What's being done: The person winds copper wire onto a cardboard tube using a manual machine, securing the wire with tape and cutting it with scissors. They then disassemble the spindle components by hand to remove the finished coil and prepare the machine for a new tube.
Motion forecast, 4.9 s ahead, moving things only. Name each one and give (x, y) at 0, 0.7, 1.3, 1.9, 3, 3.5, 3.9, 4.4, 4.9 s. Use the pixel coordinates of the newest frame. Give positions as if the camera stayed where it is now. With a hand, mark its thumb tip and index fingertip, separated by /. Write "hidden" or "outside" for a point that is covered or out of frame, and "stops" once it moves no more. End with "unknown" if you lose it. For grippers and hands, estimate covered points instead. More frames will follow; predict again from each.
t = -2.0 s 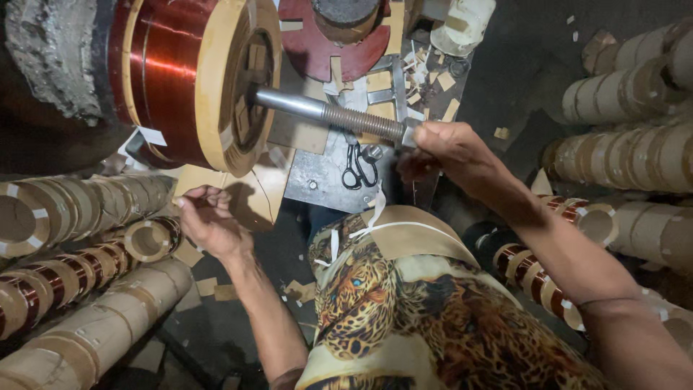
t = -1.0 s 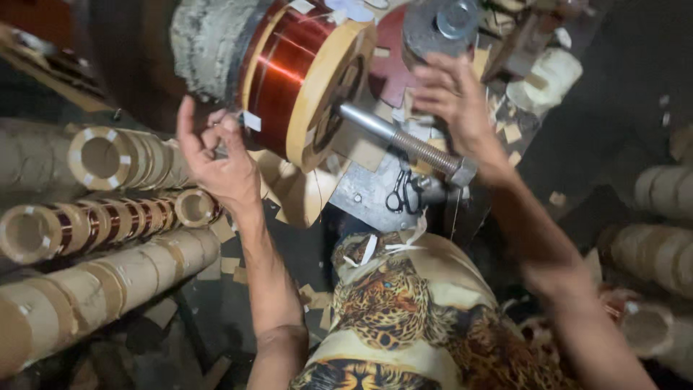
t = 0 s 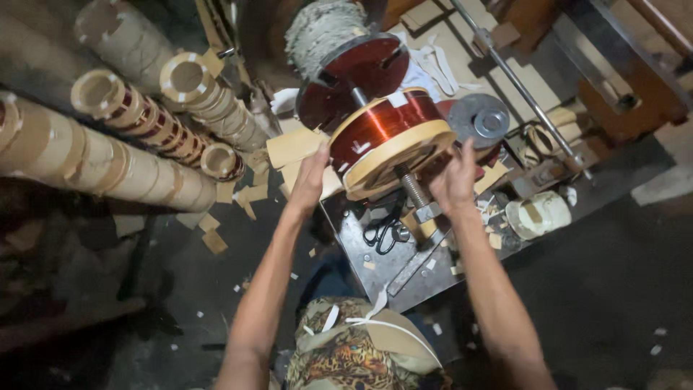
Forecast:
copper wire coil with cardboard flanges: (390, 143) (388, 143) (472, 273) (394, 271) (314, 190) (314, 190) (314, 193) (318, 195) (318, 199)
cylindrical wooden core: (398, 165) (399, 166) (410, 181) stops
yellow paper sleeve: hidden hidden hidden hidden hidden (304, 186) (304, 185) (323, 199) (349, 231)
left hand: (319, 144)/(341, 151) (371, 197)/(316, 141) (457, 314)/(427, 263) (359, 268)/(363, 267) (283, 183)/(288, 182) (285, 184)/(291, 184) (287, 189)/(292, 182) (284, 185)/(295, 187) (285, 186)/(300, 194)
right hand: (470, 140)/(430, 135) (465, 105)/(426, 102) (538, 228)/(489, 220) (432, 276)/(427, 258) (317, 176)/(313, 175) (312, 171)/(310, 168) (320, 178)/(314, 170) (313, 235)/(313, 230) (317, 252)/(329, 230)

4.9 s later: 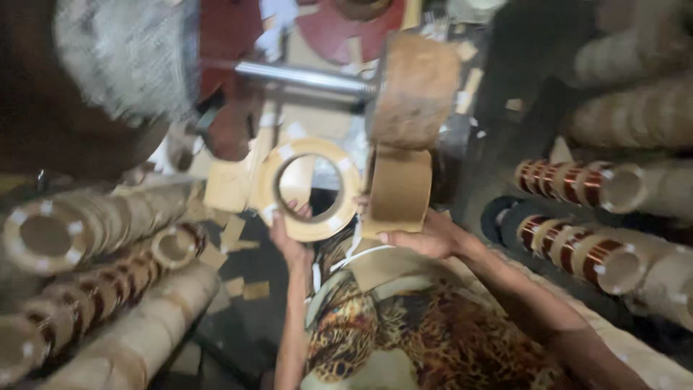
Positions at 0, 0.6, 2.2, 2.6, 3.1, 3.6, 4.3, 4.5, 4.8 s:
copper wire coil with cardboard flanges: (309, 188) (307, 189) (312, 184) (309, 183) (310, 188) (313, 187) (228, 281) (201, 318) (197, 294)
yellow paper sleeve: (398, 193) (472, 104) (271, 98) stops
left hand: (275, 213)/(289, 202) (270, 212)/(287, 202) (275, 214)/(286, 203) (276, 216)/(282, 206) (271, 211)/(282, 206) (286, 210)/(290, 202) (235, 304)/(227, 296) (211, 341)/(209, 329) (193, 324)/(196, 309)
right hand: (388, 235)/(371, 208) (490, 130)/(479, 106) (300, 224)/(293, 217) (322, 247)/(283, 221) unknown

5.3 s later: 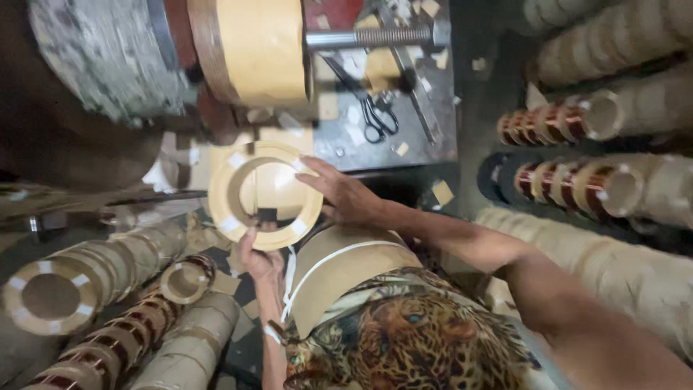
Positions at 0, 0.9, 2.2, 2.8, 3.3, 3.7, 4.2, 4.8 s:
copper wire coil with cardboard flanges: (265, 195) (297, 166) (252, 306) (234, 338) (232, 371) (220, 375) (225, 325) (181, 297)
left hand: (251, 234)/(252, 222) (251, 204)/(257, 194) (198, 384)/(200, 319) outside/(203, 351) outside/(216, 355) outside/(198, 372) (231, 341)/(237, 325) (188, 335)/(191, 328)
right hand: (320, 209)/(298, 178) (315, 163)/(299, 135) (249, 254)/(246, 253) (250, 304)/(257, 304) (256, 312)/(255, 298) (236, 320)/(250, 308) (209, 336)/(219, 332) (206, 311)/(207, 297)

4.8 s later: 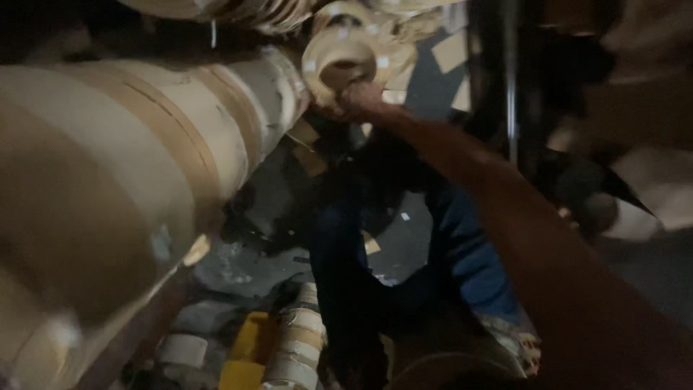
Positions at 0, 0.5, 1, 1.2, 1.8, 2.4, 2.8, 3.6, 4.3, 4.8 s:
copper wire coil with cardboard flanges: (344, 65) (351, 45) stops
left hand: (341, 152)/(343, 143) (341, 39)/(339, 37) (340, 92)/(337, 91) (345, 128)/(342, 128) (391, 283)/(380, 272) outside outside outside unknown
right hand: (336, 120)/(352, 110) (367, 68)/(355, 58) (417, 60)/(418, 54) (415, 132)/(419, 127) (544, 370)/(539, 353) outside outside unknown

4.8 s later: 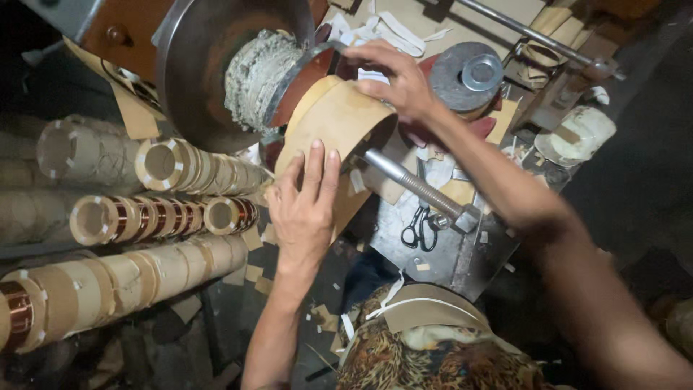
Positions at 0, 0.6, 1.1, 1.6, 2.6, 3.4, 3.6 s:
brown cardboard tube: (341, 130) (336, 110) (360, 100) (364, 92) (366, 87) (361, 100) (364, 99)
left hand: (318, 180)/(332, 147) (325, 183)/(319, 130) (325, 173)/(317, 128) (314, 177)/(333, 110) (302, 141)/(319, 112) (290, 155)/(313, 119) (292, 142)/(317, 109)
right hand: (365, 91)/(351, 61) (387, 95)/(353, 78) (376, 140)/(359, 121) (344, 184)/(336, 159) (322, 156)/(327, 147) (319, 153)/(335, 142) (322, 156)/(327, 141)

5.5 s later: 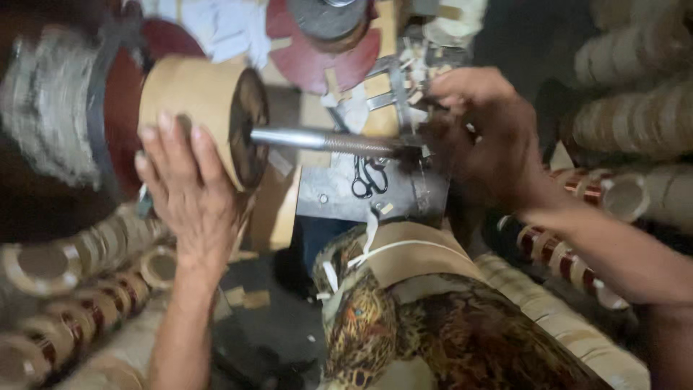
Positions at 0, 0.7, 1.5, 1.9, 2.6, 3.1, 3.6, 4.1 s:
grey metal spacer cylinder: (328, 16) (328, 16) (328, 16) (328, 16) outside outside stops
red slotted disc: (323, 41) (323, 41) (323, 41) (323, 41) (323, 41) (315, 36) (412, 126) (359, 140)
left hand: (245, 158)/(181, 123) (256, 167)/(185, 103) (235, 167)/(194, 108) (228, 167)/(203, 113) (221, 161)/(196, 112) (233, 168)/(198, 113) (241, 166)/(195, 118) (223, 154)/(190, 115)
right hand: (415, 132)/(418, 114) (414, 147)/(392, 133) (403, 81)/(417, 62) (314, 58)/outside (241, 24)/outside (359, 92)/(308, 49) (480, 180)/(469, 161) (336, 214)/(354, 168)

